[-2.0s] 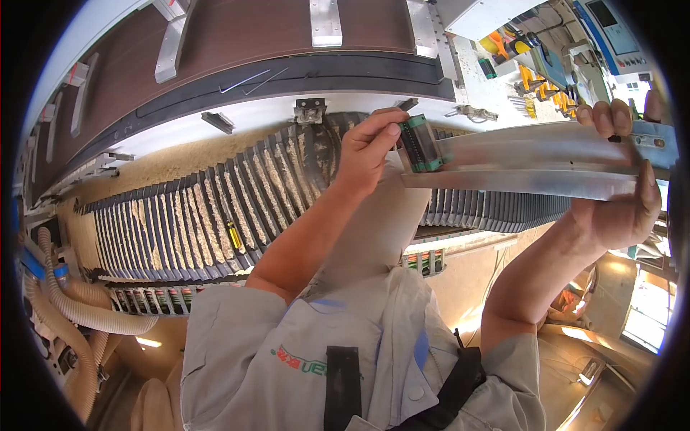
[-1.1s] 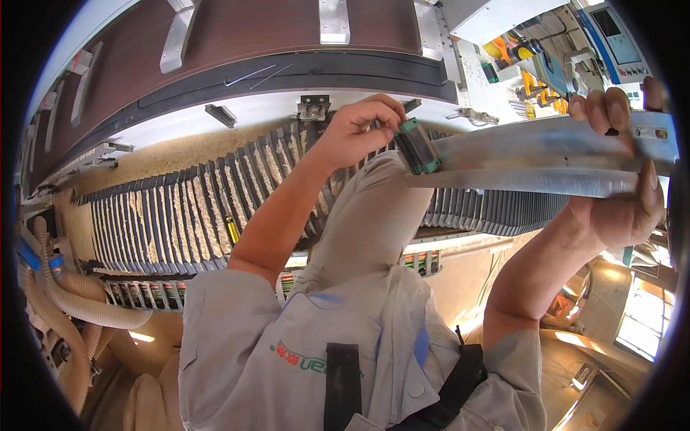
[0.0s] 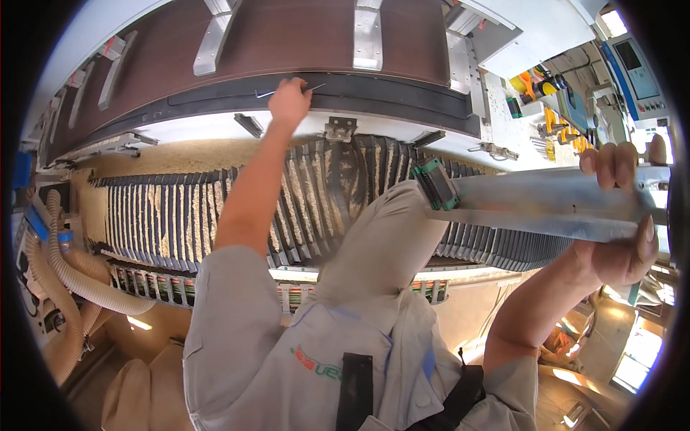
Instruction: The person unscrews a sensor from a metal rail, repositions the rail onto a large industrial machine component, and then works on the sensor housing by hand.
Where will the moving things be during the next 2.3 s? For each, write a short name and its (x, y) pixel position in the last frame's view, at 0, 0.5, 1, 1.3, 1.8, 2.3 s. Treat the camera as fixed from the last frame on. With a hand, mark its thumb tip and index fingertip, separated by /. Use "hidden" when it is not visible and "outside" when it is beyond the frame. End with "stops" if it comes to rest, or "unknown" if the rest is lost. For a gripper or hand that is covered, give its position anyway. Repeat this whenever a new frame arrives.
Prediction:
thin metal hex key: (308, 89) (386, 122) (422, 155) (424, 159) stops
left hand: (309, 90)/(303, 86) (370, 121)/(371, 114) (396, 141)/(398, 138) (404, 143)/(404, 139) stops
right hand: (646, 240)/(640, 129) (650, 234)/(641, 124) (652, 220)/(642, 126) (652, 230)/(645, 132) (653, 241)/(651, 145) (657, 231)/(652, 130)

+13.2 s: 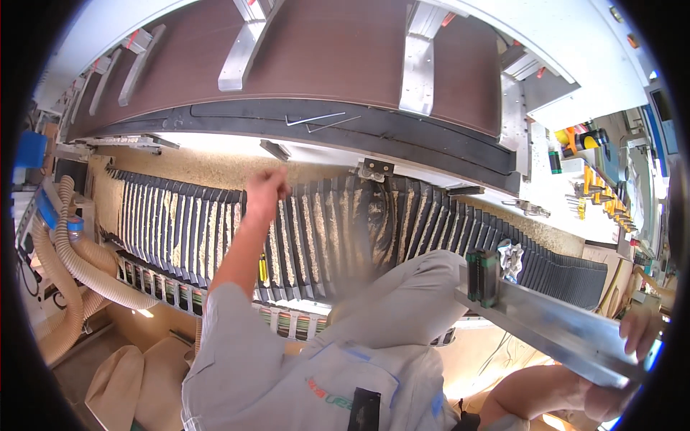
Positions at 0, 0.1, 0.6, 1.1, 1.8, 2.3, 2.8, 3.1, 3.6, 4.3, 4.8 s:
aluminium rail with green slider block: hidden (556, 331) (582, 335) (609, 344) (603, 345) (595, 362) (599, 372) (600, 379) (607, 386) (601, 382) (595, 366)
left hand: (282, 171)/(284, 178) (304, 191)/(309, 201) outside (457, 423)/(447, 418) outside (450, 277)/(453, 275) (439, 281)/(446, 285) (446, 285)/(447, 284) (440, 279)/(443, 280) (449, 228)/(454, 219) (449, 234)/(463, 224)

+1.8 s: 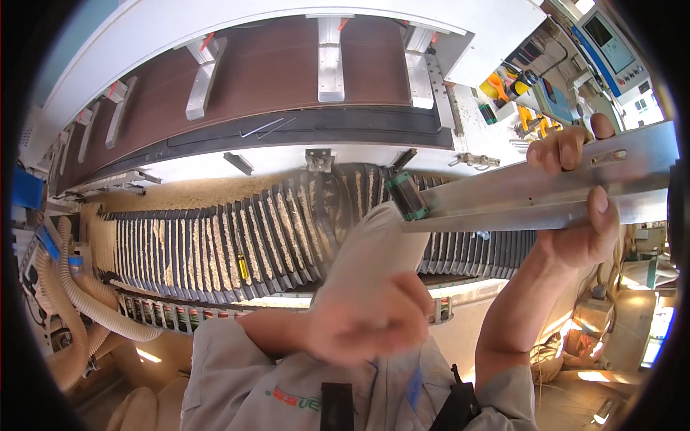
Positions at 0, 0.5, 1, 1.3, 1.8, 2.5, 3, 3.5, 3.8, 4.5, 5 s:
aluminium rail with green slider block: (539, 194) (544, 216) (544, 210) (548, 214) (551, 202) (530, 196) (522, 196) (522, 199) (521, 189) (565, 129) (602, 103)
thin metal hex key: (276, 128) (276, 128) (276, 128) (276, 128) (276, 128) (276, 128) (276, 128) (276, 128) (276, 128) (284, 123) (288, 121)
left hand: (406, 340)/(412, 336) (382, 211)/(382, 205) (377, 220)/(381, 218) (379, 216)/(376, 212) (376, 217)/(377, 214) (368, 170)/(372, 164) (372, 177)/(383, 167) (370, 179)/(379, 166) (370, 180)/(377, 166) (272, 133)/(266, 130) (277, 126)/(273, 122)
right hand: (603, 198)/(585, 105) (613, 245)/(612, 142) (619, 226)/(613, 118) (614, 231)/(612, 121) (610, 217)/(594, 96) (614, 205)/(593, 87) (624, 203)/(596, 79) (620, 208)/(597, 86) (616, 187)/(595, 81) (562, 164)/(530, 83) (556, 152)/(534, 77)

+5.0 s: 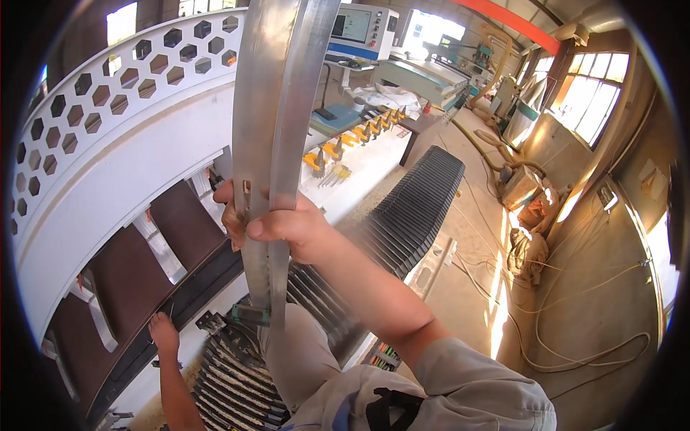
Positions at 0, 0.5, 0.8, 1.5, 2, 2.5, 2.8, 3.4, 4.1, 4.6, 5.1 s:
aluminium rail with green slider block: (270, 151) (262, 253) (259, 261) (256, 270) (258, 264) (251, 272) (260, 257) stops
thin metal hex key: (171, 312) (220, 333) (218, 329) (220, 327) (221, 325) (224, 329) (221, 332) (239, 336) (224, 330) (233, 328) (227, 326)
left hand: (169, 321)/(164, 321) (224, 330)/(225, 331) (222, 319)/(218, 322) (225, 317)/(221, 319) (227, 315)/(221, 316) (228, 317)/(223, 318) (230, 319)/(226, 320) (253, 325)/(245, 330) (229, 323)/(223, 326) (237, 323)/(231, 327) (227, 320)/(220, 323)
right hand: (255, 228)/(223, 193) (279, 201)/(232, 164) (272, 207)/(224, 167) (269, 213)/(219, 177) (271, 202)/(221, 171) (259, 218)/(209, 179) (265, 203)/(224, 160) (267, 206)/(228, 159) (276, 198)/(228, 164) (269, 196)/(222, 169) (275, 193)/(226, 166)

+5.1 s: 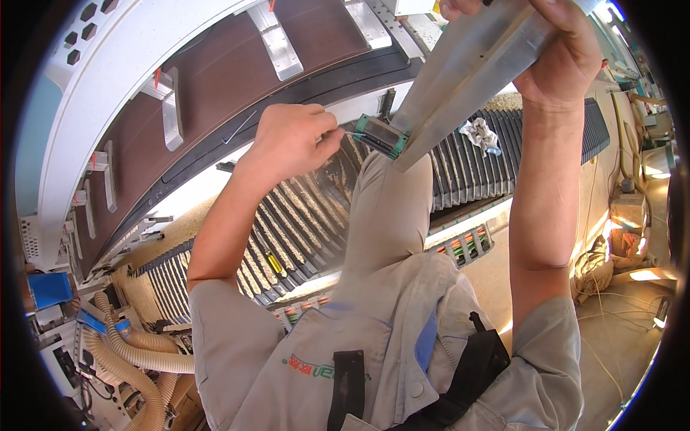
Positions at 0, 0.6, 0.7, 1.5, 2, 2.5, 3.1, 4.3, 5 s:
thin metal hex key: (353, 134) (356, 134) (348, 129) (351, 130) (350, 131) (351, 132) (369, 141) (354, 134) (351, 130)
left hand: (337, 132)/(327, 132) (338, 131)/(327, 132) (334, 128)/(324, 130) (341, 129)/(330, 130) (340, 129)/(329, 130) (341, 131)/(332, 130) (356, 142)/(341, 144) (340, 133)/(326, 136) (338, 127)/(325, 130)
right hand: outside outside outside outside outside outside (568, 1)/outside outside outside

